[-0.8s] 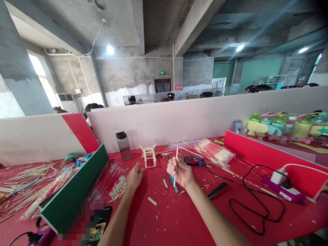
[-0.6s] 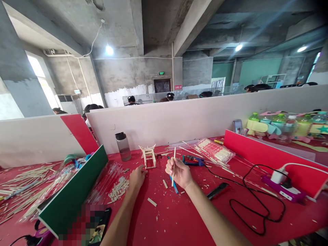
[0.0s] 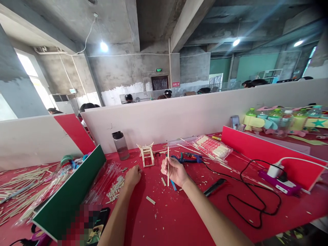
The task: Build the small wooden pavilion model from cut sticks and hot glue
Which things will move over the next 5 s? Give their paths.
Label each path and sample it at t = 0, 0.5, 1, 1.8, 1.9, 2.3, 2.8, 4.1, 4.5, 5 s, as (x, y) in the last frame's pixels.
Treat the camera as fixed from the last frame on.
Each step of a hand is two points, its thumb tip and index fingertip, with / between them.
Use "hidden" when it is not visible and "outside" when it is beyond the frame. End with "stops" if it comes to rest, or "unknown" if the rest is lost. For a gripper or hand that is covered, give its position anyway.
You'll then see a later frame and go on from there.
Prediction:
long thin wooden stick: (168, 166) (159, 171) (161, 170) (162, 168) (163, 167) (164, 167) (165, 168) (166, 164) (160, 165) (154, 166)
left hand: (140, 170)/(140, 172) (152, 171)/(152, 175) (155, 174)/(153, 173) (154, 168)/(153, 169) (154, 168)/(153, 168) (155, 169)/(155, 167) (145, 166)/(147, 168) (131, 165)/(128, 174) (156, 173)/(157, 165) (156, 173)/(156, 164)
right hand: (168, 159)/(167, 165) (156, 167)/(154, 170) (153, 172)/(153, 172) (155, 166)/(156, 170) (155, 166)/(156, 169) (155, 167)/(156, 167) (159, 163)/(158, 165) (166, 156)/(164, 160) (156, 166)/(160, 163) (165, 162)/(167, 155)

